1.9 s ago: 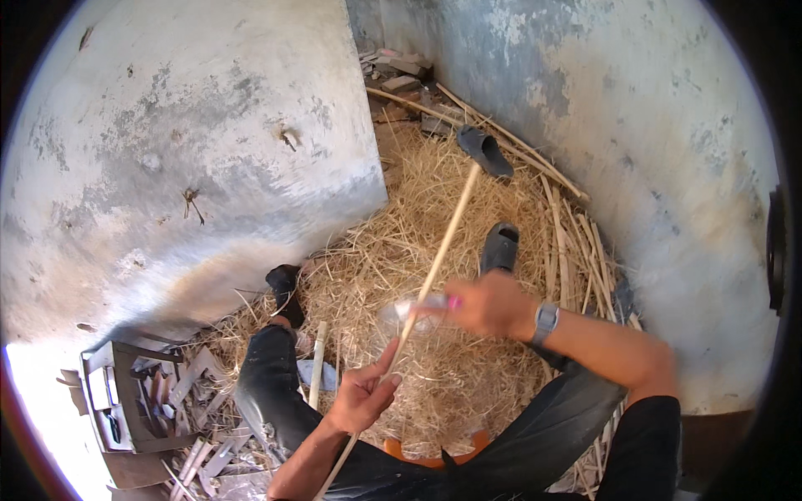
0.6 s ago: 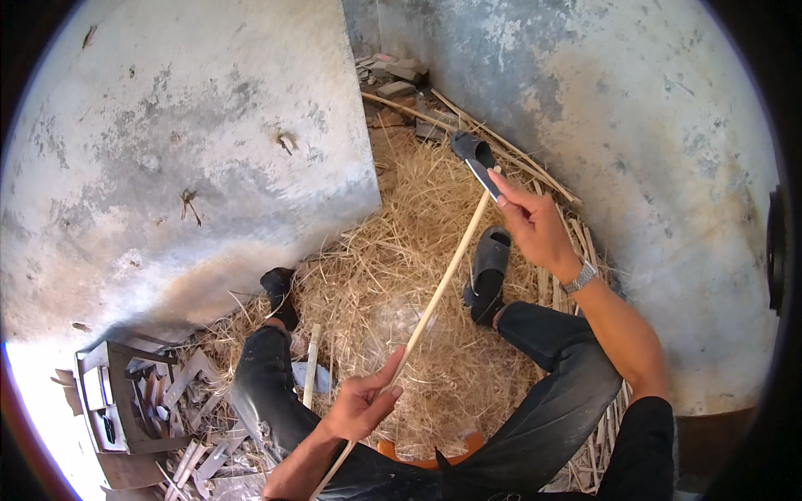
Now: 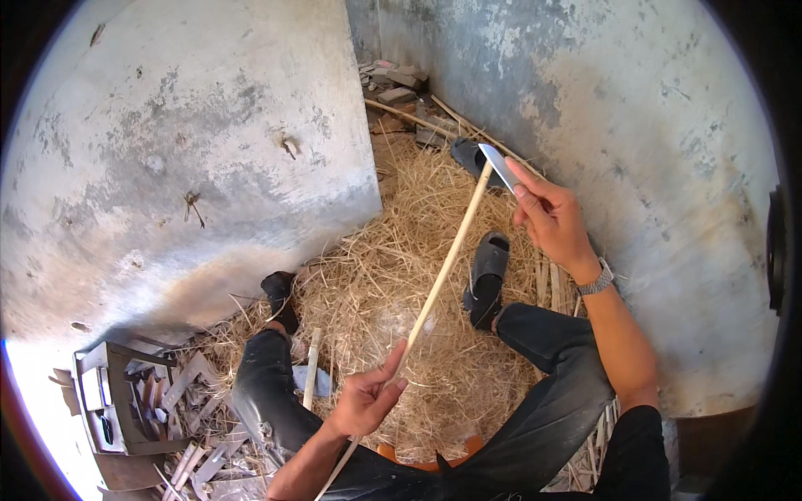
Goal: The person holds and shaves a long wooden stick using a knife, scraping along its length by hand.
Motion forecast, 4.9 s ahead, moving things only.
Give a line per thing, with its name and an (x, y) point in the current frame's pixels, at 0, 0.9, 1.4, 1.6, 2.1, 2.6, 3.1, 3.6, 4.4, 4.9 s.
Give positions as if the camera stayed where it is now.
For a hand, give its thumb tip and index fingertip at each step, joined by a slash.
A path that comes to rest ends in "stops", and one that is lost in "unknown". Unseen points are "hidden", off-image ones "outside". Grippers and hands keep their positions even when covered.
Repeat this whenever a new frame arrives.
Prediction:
long thin wooden stick: (417, 329) (373, 311) (423, 326) (420, 333) (422, 333) (399, 317) (405, 321) (406, 322) (399, 309) (466, 298)
knife with pink handle: (510, 179) (439, 300) (518, 182) (512, 185) (500, 191) (475, 200) (461, 214) (459, 210) (419, 257) (544, 162)
left hand: (400, 383)/(399, 348) (374, 357)/(367, 323) (402, 385)/(400, 351) (404, 384)/(403, 352) (407, 382)/(408, 348) (391, 371)/(382, 334) (392, 379)/(387, 342) (390, 382)/(386, 343) (389, 377)/(384, 335) (404, 402)/(423, 373)
right hand: (520, 192)/(509, 162) (481, 288)/(459, 267) (499, 191)/(503, 182) (495, 196)/(501, 191) (490, 202)/(499, 193) (472, 218)/(478, 216) (472, 209)/(489, 221) (473, 200)/(485, 211) (417, 285)/(420, 285) (517, 166)/(510, 174)

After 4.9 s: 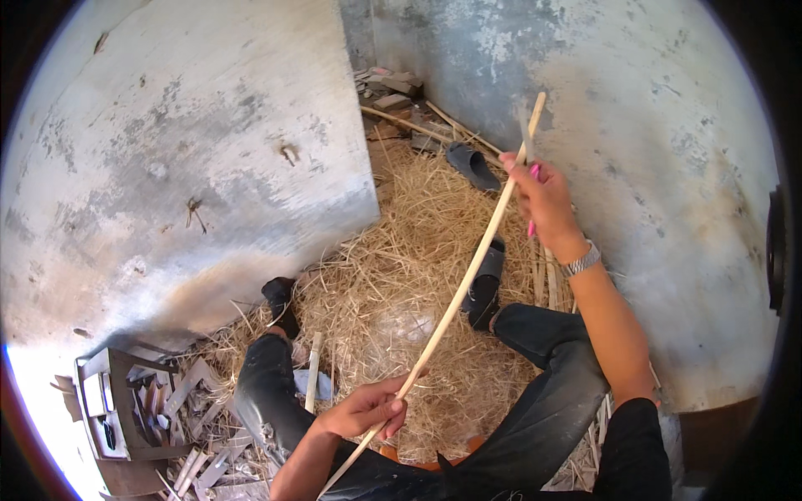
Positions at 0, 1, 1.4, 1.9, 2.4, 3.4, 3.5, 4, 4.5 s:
long thin wooden stick: (460, 296) (415, 275) (370, 277) (268, 482) (434, 408) (456, 387) (455, 390) (432, 407) (421, 406)
knife with pink handle: (533, 163) (394, 331) (451, 324) (494, 473) (525, 362) (477, 423) (457, 430) (492, 330) (481, 371)
left hand: (402, 400)/(421, 371) (390, 368)/(393, 340) (353, 394)/(354, 365) outside (412, 485)/(407, 466) (424, 455)/(426, 441) (427, 453)/(426, 436) outside/(379, 494) outside/(357, 499)
right hand: (506, 167)/(500, 176) (412, 318)/(403, 314) (455, 352)/(448, 356) (470, 487)/(458, 465) (504, 360)/(495, 359) (467, 426)/(476, 423) (451, 434)/(473, 429) (488, 339)/(508, 343) (473, 383)/(490, 378)

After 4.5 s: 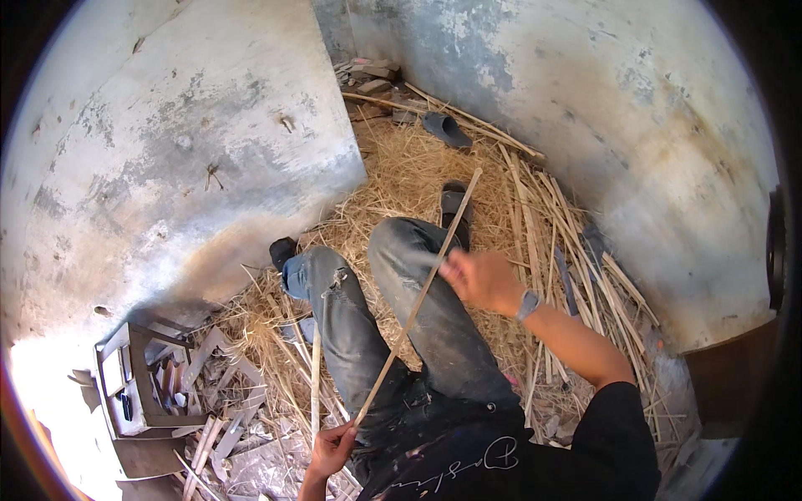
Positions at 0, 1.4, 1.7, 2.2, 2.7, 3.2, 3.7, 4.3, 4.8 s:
long thin wooden stick: (411, 318) (400, 335) (399, 337) (408, 337) (413, 313) (415, 303) (419, 284) (422, 272) (421, 270)
knife with pink handle: (452, 263) (486, 196) (479, 207) (466, 215) (442, 260) (448, 249) (452, 237) (434, 261) (440, 244)
left hand: (355, 430)/(359, 421) (331, 448)/(339, 451) (333, 448)/(339, 450) (336, 445)/(343, 444) (358, 423)/(370, 424) (360, 410)/(370, 408) (379, 379)/(390, 378) (398, 337)/(410, 336) (407, 320)/(420, 324)
right hand: (445, 271)/(463, 272) (496, 192)/(489, 189) (484, 213)/(480, 197) (476, 220)/(469, 205) (452, 256)/(437, 239) (462, 245)/(447, 232) (455, 243)/(444, 229) (449, 256)/(431, 248) (448, 256)/(433, 239)

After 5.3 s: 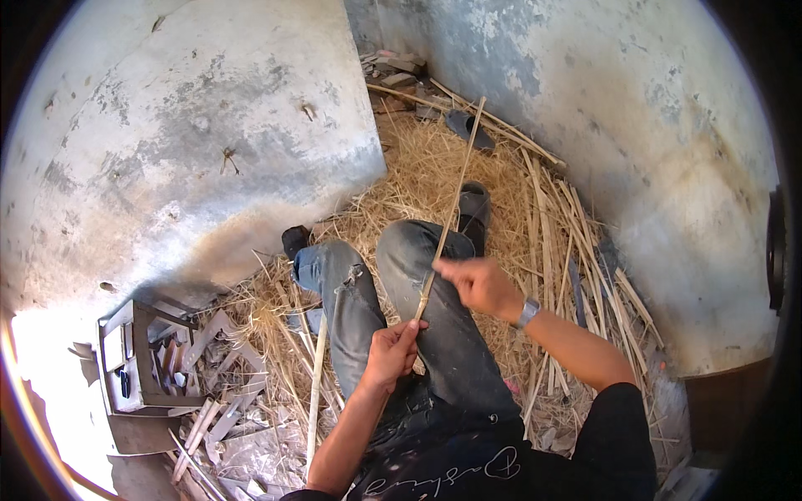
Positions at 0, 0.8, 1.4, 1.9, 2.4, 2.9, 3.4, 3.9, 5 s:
long thin wooden stick: (432, 273) (425, 281) (427, 286) (408, 324) (424, 286) (433, 269) (405, 288) (406, 285) (430, 267)
knife with pink handle: (446, 271) (436, 278) (452, 230) (472, 182) (432, 274) (465, 274) (424, 276) (413, 282) (466, 289)
left hand: (415, 323)/(426, 329) (400, 335)/(423, 340) (391, 354)/(413, 361) (347, 425)/(366, 433) (390, 346)/(410, 355) (389, 349)/(407, 355) (361, 384)/(380, 387) (365, 381)/(384, 386) (401, 340)/(423, 346)
right hand: (456, 280)/(438, 266) (449, 277)/(435, 267) (462, 236)/(449, 222) (474, 188)/(467, 174) (445, 277)/(432, 259) (463, 284)/(455, 262) (429, 288)/(406, 277) (418, 296)/(399, 284) (448, 298)/(453, 293)

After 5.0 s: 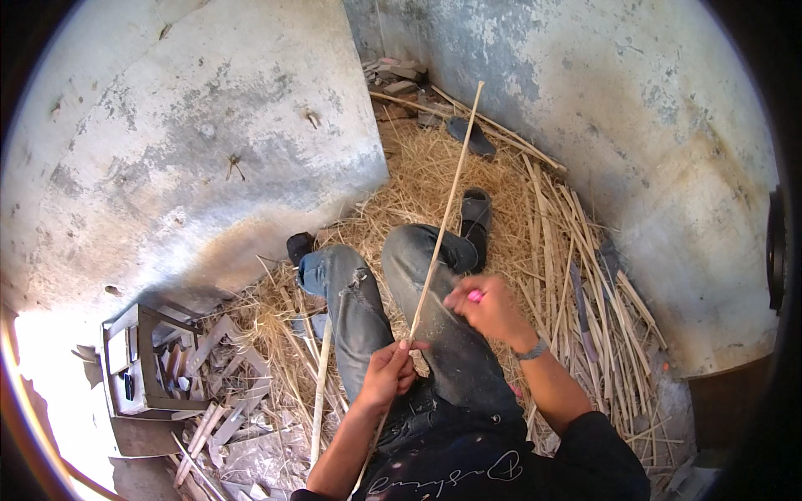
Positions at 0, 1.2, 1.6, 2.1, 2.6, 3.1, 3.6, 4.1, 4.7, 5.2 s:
long thin wooden stick: (432, 269) (439, 295) (430, 302) (423, 312) (416, 317) (404, 329) (396, 351) (416, 320) (409, 328) (396, 352)
knife with pink handle: (467, 291) (457, 300) (456, 278) (470, 247) (455, 274) (487, 226) (491, 227) (495, 228) (508, 199) (507, 198)
left hand: (404, 341)/(426, 347) (402, 368)/(423, 376) (389, 385)/(408, 389) (375, 396)/(392, 402) (352, 410)/(367, 414) (331, 426)/(347, 432) (312, 453)/(324, 460) (336, 428)/(352, 436) (327, 434)/(344, 445) (319, 464)/(324, 474)
right hand: (450, 299)/(455, 295) (449, 312)/(465, 309) (453, 282)/(471, 278) (465, 261)/(482, 263) (464, 264)/(478, 263) (482, 236)/(500, 237) (593, 160)/(595, 169) (496, 237)/(508, 249) (492, 218)/(506, 219) (577, 162)/(579, 169)

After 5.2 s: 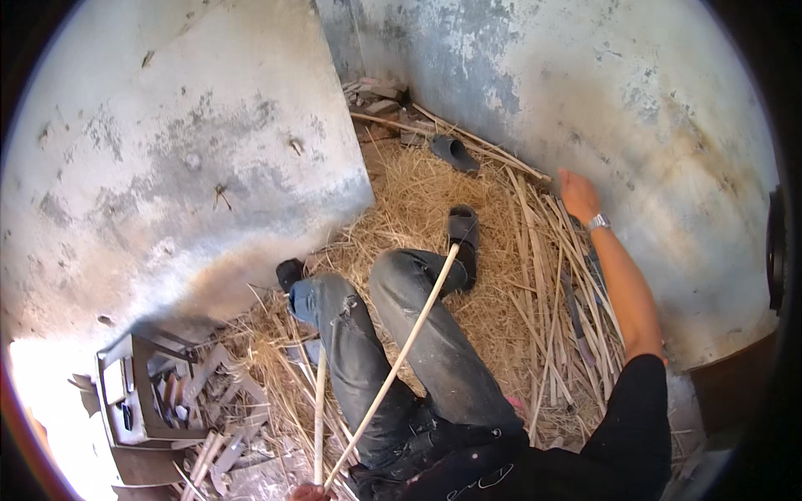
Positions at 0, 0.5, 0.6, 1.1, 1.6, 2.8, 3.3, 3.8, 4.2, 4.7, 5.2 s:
long thin wooden stick: (392, 373) (410, 343) (414, 335) (427, 313) (425, 307) (425, 327) (427, 322) (443, 290) (435, 296) (442, 285) (438, 289)
knife with pink handle: (495, 215) (495, 214) (482, 227) (432, 299) (420, 335) (483, 237) (472, 261) (460, 276) (438, 278) (436, 305) (456, 256)
left hand: (323, 486)/(328, 496) (341, 445)/(357, 452) (345, 440)/(360, 448) (382, 398)/(396, 410) (404, 367)/(419, 381) (363, 412)/(365, 431) (378, 399)/(379, 418) (405, 365)/(411, 382) (412, 362)/(415, 370) (419, 350)/(420, 362) (416, 348)/(417, 360)
right hand: (563, 173)/(566, 179) (494, 221)/(487, 202) (487, 229)/(480, 210) (443, 307)/(424, 290) (437, 341)/(415, 329) (487, 245)/(478, 224) (477, 266)/(467, 248) (471, 283)/(456, 269) (453, 280)/(439, 260) (457, 296)/(441, 284) (460, 279)/(441, 261)

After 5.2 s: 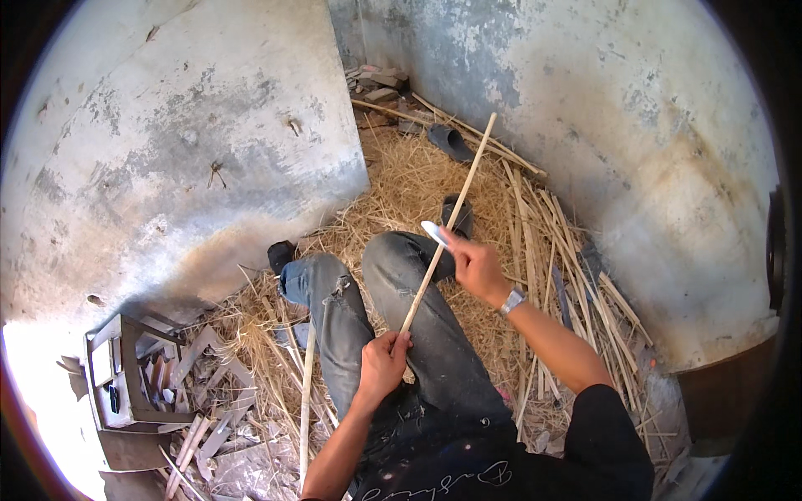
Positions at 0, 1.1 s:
knife with pink handle: (447, 243) (450, 284)
right hand: (451, 266)/(432, 247) (441, 287)/(438, 271)

